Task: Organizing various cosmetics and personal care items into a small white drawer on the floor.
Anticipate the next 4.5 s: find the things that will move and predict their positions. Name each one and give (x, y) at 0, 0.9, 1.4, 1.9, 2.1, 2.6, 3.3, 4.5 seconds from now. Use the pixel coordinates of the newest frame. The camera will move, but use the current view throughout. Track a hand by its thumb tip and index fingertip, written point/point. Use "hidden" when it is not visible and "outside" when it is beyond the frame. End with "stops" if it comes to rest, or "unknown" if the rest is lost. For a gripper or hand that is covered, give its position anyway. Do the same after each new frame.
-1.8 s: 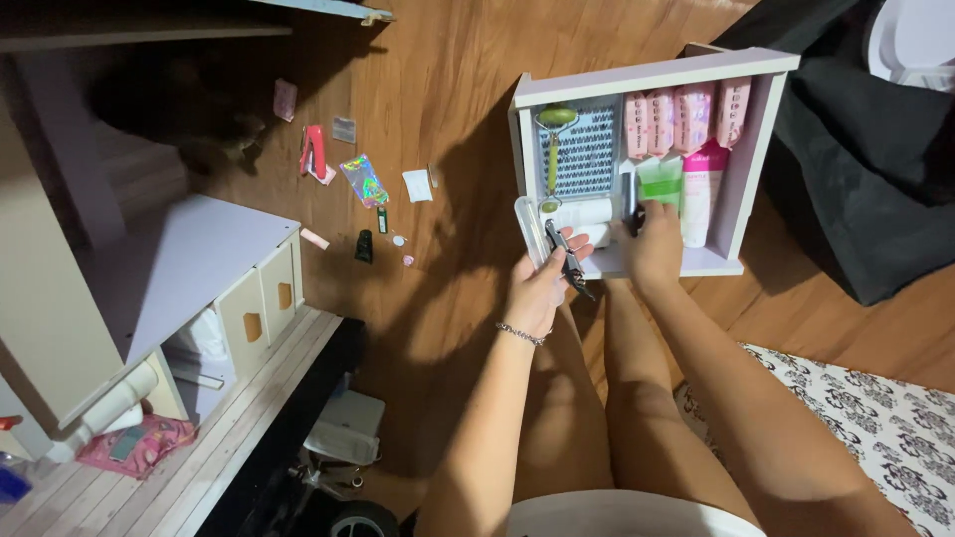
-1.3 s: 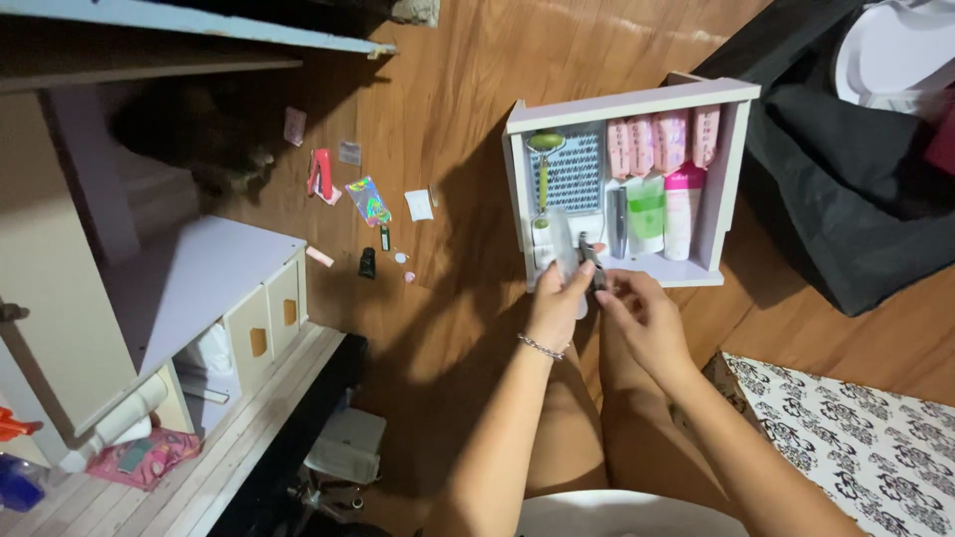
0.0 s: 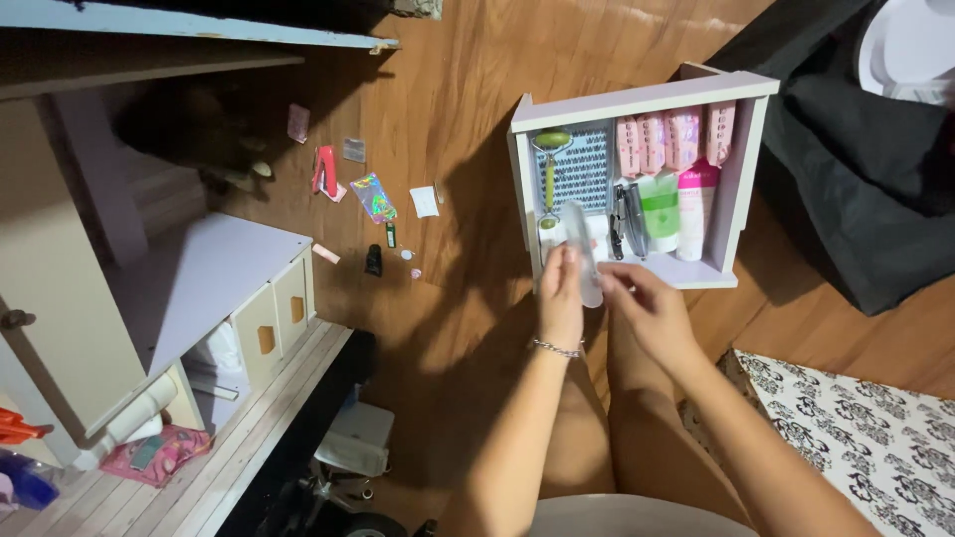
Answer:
long clear plastic case: (582, 255) (579, 160) (574, 156) (548, 168) (543, 168) (536, 166) (545, 169) hidden
green jade face roller: (549, 176) (549, 176) (549, 176) (541, 161) (543, 163) (546, 161) (588, 149) (454, 239)
left hand: (571, 254)/(589, 250) (562, 211)/(556, 168) (567, 218)/(560, 174) (565, 230)/(552, 187) (565, 225)/(552, 184) (574, 228)/(558, 181) (568, 245)/(568, 219) (410, 449)/(396, 432)
right hand: (611, 283)/(608, 269) (592, 192)/(597, 145) (581, 199)/(586, 149) (559, 185)/(557, 144) (558, 186)/(553, 149) (554, 177)/(553, 151) (575, 158)/(592, 152) (462, 380)/(453, 358)

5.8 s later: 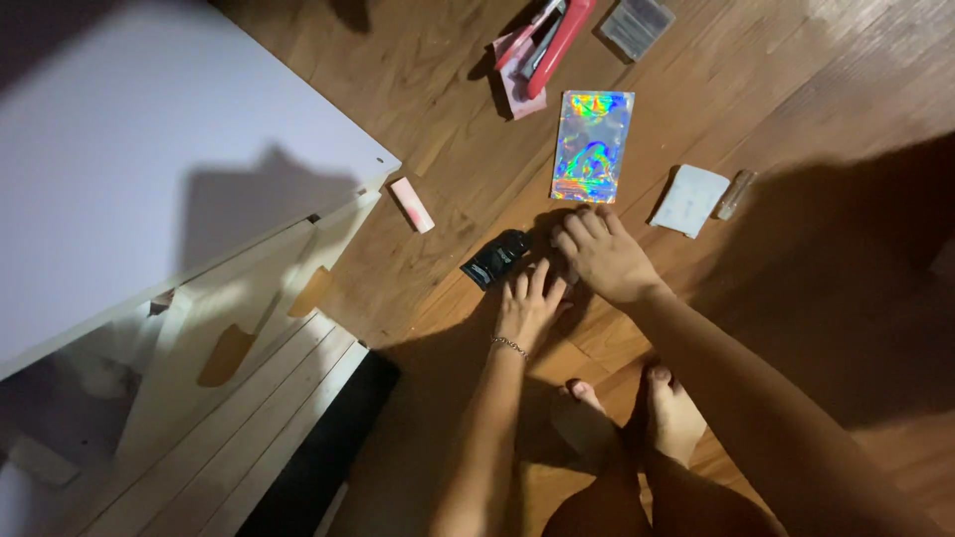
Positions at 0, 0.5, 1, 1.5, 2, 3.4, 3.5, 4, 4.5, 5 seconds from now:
small dark green bottle: hidden (721, 198) (713, 198) (685, 255) (615, 303) (628, 306) (633, 298) outside hidden hidden
small round teal and white jar: hidden (563, 272) (561, 283) (559, 293) (529, 308) hidden hidden hidden hidden hidden
small round pink jar: hidden hidden hidden hidden hidden hidden (548, 318) outside hidden hidden
small clear vial: (734, 194) (704, 204) (724, 183) (667, 263) hidden hidden hidden outside hidden hidden
white sachet: (688, 200) (688, 200) (671, 206) (629, 263) (555, 239) stops
left hand: (562, 301)/(558, 277) (573, 280)/(556, 247) (575, 282)/(560, 279) (553, 285)/(551, 288) (521, 329)/(522, 308) (557, 317)/(539, 317) (552, 321)/(539, 319) outside unknown
right hand: (576, 259)/(558, 227) (672, 206)/(732, 187) (673, 209)/(717, 185) (644, 269)/(659, 262) (585, 326)/(593, 313) (603, 313)/(606, 305) (608, 311)/(609, 308) outside unknown

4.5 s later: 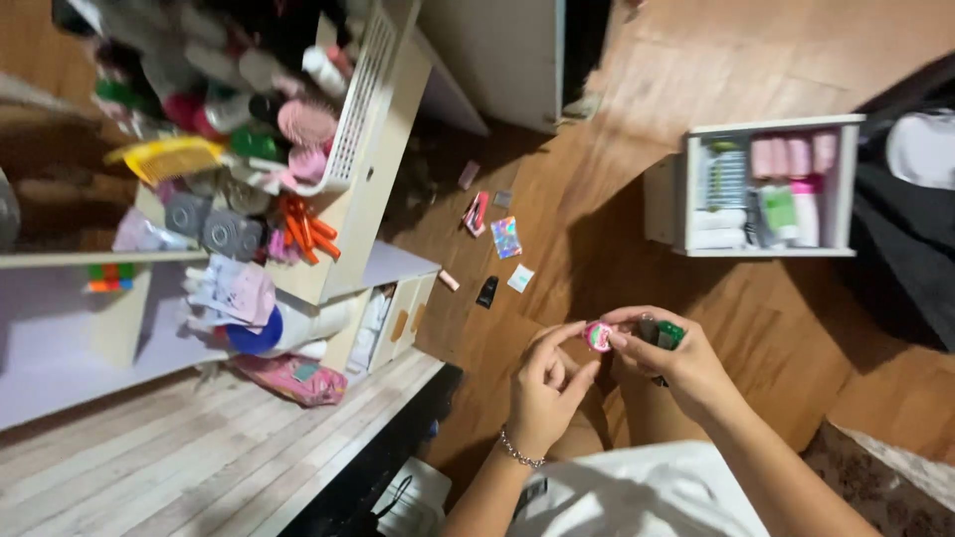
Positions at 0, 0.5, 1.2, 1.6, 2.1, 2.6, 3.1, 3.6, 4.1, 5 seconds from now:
small dark green bottle: (668, 336) (897, 268) (868, 159) (866, 135) (889, 128) (861, 165) (832, 171) (847, 172) (847, 182) (871, 179)
small round teal and white jar: hidden hidden hidden hidden hidden (770, 163) (779, 156) (793, 153) (785, 159) (822, 143)
small round pink jar: (598, 337) (830, 263) (826, 156) (851, 122) (880, 117) (822, 159) (809, 158) (822, 164) (824, 171) (852, 166)
left hand: (587, 359)/(578, 322) (822, 285)/(827, 250) (787, 167)/(786, 161) (757, 149)/(771, 154) (753, 154)/(770, 158) (751, 161)/(763, 152) (775, 170)/(765, 163) (778, 158)/(793, 153) (778, 169)/(780, 145) (819, 158)/(810, 153)
right hand: (619, 334)/(609, 321) (851, 265)/(824, 259) (832, 153)/(830, 159) (854, 119)/(833, 122) (880, 115)/(861, 114) (832, 155)/(826, 159) (822, 155)/(812, 157) (834, 161)/(823, 156) (835, 168)/(825, 165) (861, 165)/(853, 160)

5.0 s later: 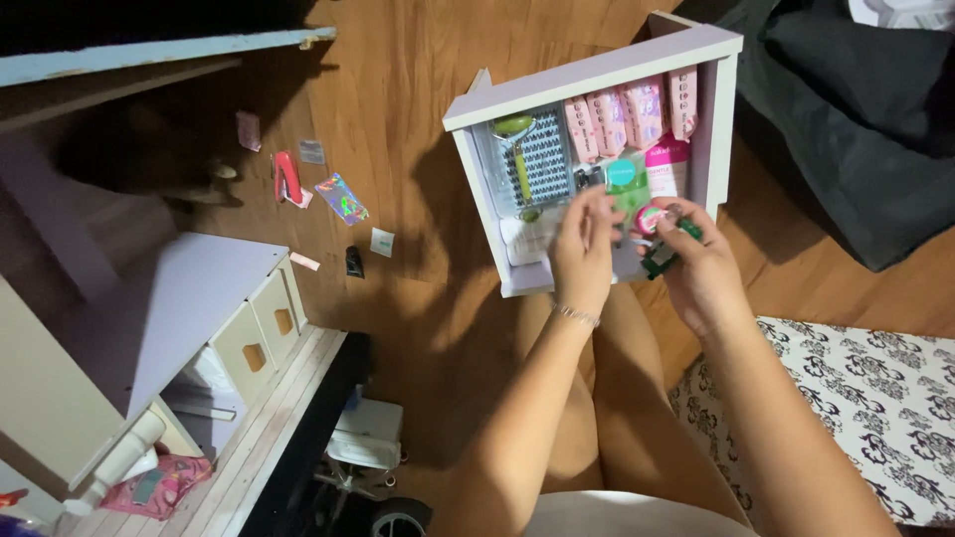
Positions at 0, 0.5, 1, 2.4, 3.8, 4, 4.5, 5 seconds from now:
small dark green bottle: (671, 248) (624, 257) (624, 218) hidden hidden hidden hidden hidden
small round pink jar: (651, 221) (564, 236) (545, 251) outside outside outside hidden hidden
small clear vial: hidden (590, 242) (603, 191) hidden hidden hidden hidden hidden
left hand: (609, 206)/(602, 188) (576, 235)/(579, 215) (562, 250)/(556, 237) outside outside outside outside outside
right hand: (661, 223)/(655, 206) (612, 233)/(600, 228) (601, 205)/(605, 194) outside outside outside outside outside

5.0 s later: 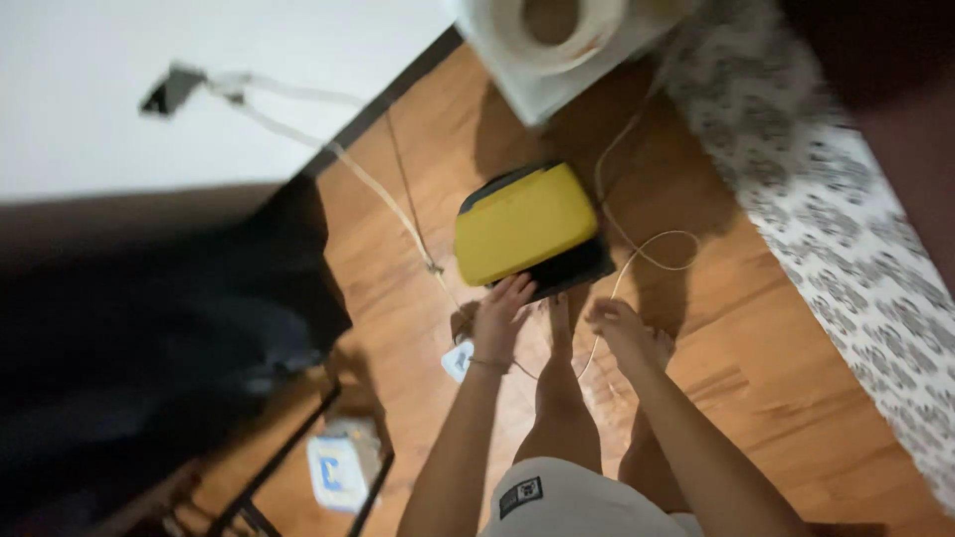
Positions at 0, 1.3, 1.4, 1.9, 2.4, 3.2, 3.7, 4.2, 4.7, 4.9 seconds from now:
left hand: (506, 297)/(511, 281) (530, 466)/(527, 460) (534, 475)/(534, 471) (579, 481)/(574, 475) outside outside outside outside outside outside
right hand: (591, 313)/(592, 306) (360, 463)/(364, 459) (355, 444)/(357, 442) (344, 369)/(351, 370) outside outside outside outside outside outside

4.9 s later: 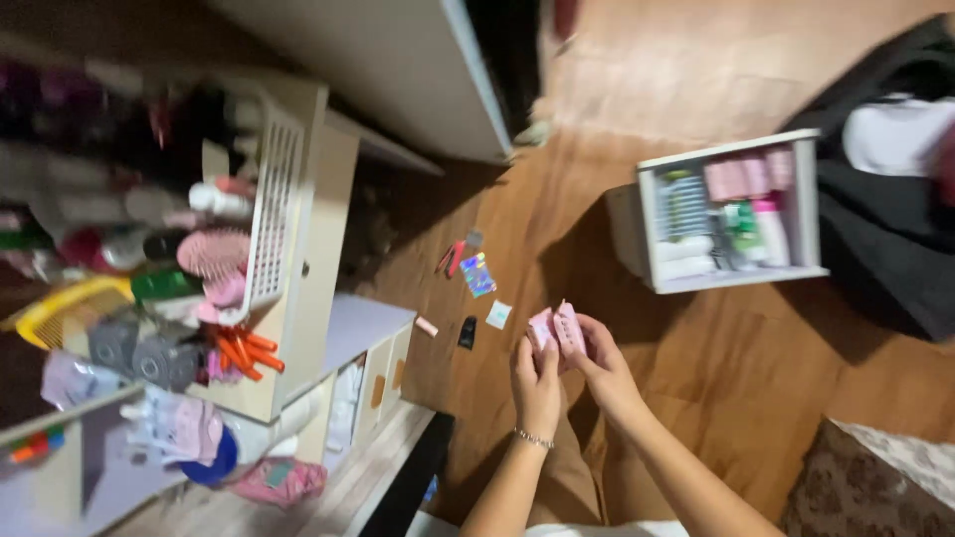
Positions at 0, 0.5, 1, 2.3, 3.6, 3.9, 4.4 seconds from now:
pink tissue packet: (569, 330) outside outside (893, 80) (858, 92) (848, 104) (836, 124)
pink tissue packet: (542, 330) (809, 302) (848, 203) (831, 148) (822, 132) (817, 139) (817, 140)
left hand: (553, 338)/(548, 319) (795, 303)/(794, 284) (811, 215)/(819, 178) (801, 179)/(800, 174) (807, 161)/(810, 137) (812, 165)/(794, 133) (786, 171)/(763, 137)
right hand: (573, 348)/(572, 316) (814, 316)/(835, 267) (839, 214)/(856, 191) (822, 159)/(867, 124) (828, 156)/(846, 121) (828, 163)/(842, 122) (833, 174)/(841, 124)

